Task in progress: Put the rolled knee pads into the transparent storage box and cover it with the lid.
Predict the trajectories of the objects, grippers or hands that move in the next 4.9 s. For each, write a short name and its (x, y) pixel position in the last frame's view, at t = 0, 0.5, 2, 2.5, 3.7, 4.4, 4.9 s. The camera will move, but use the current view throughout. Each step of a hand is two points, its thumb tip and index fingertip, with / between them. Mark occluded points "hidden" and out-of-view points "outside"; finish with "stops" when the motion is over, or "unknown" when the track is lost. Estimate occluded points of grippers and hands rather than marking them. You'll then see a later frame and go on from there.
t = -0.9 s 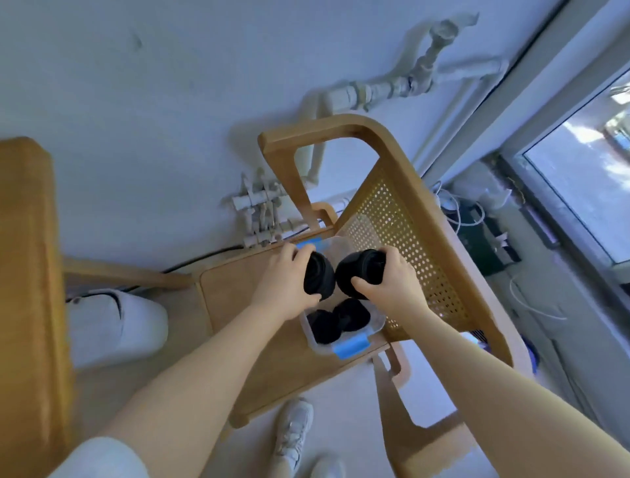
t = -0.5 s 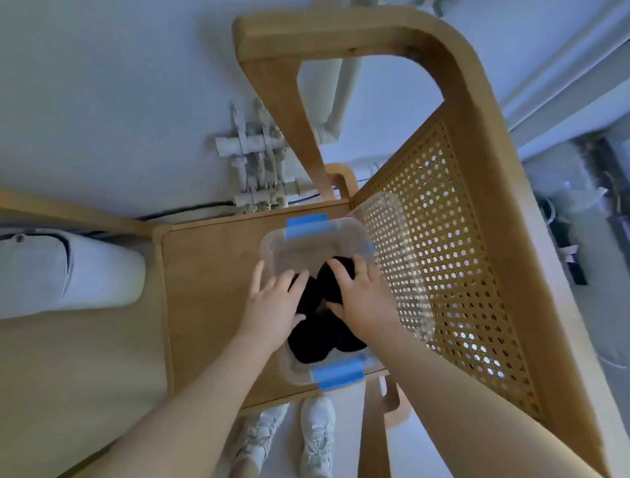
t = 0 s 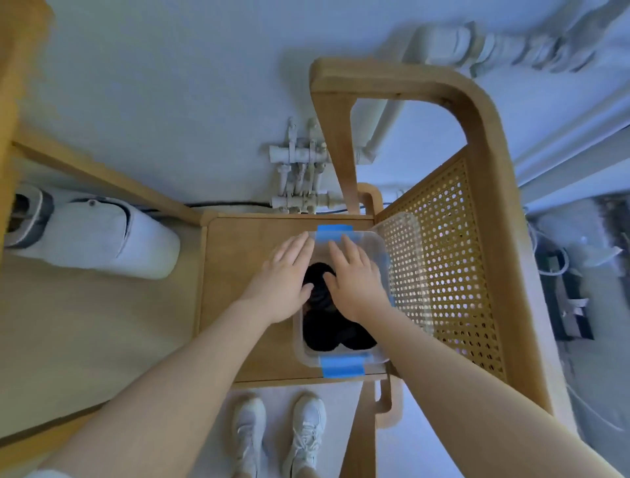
rolled black knee pad with yellow lettering: hidden hidden outside outside (310, 240) (333, 252) (325, 249)
rolled black knee pad with pale edging: hidden hidden outside outside (377, 265) (363, 253) (353, 244)
left hand: (313, 277)/(311, 230) outside outside outside (315, 253)/(314, 205) (329, 267)/(328, 234) (310, 274)/(317, 242)
right hand: (326, 266)/(331, 235) outside outside outside (376, 265)/(410, 248) (356, 252)/(362, 233) (357, 262)/(354, 256)

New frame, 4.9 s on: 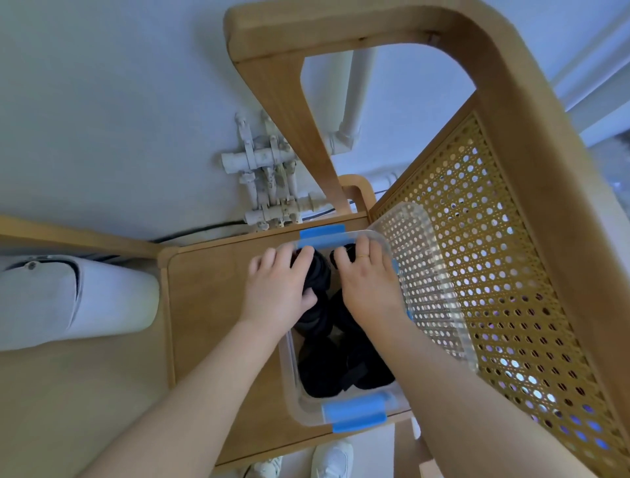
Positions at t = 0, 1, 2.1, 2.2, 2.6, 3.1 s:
rolled black knee pad with yellow lettering: (311, 271) (301, 278) hidden hidden hidden hidden
transparent lid with blue handle: (428, 286) (404, 291) (330, 324) stops
left hand: (299, 306)/(300, 262) (280, 313)/(268, 296) (293, 247)/(298, 219) (311, 246)/(290, 211) (310, 241)/(304, 228) (305, 252)/(310, 214)
right hand: (356, 278)/(351, 270) (392, 282)/(406, 254) (386, 345)/(425, 337) (382, 355)/(400, 378) (365, 378)/(380, 391) (377, 376)/(384, 397)

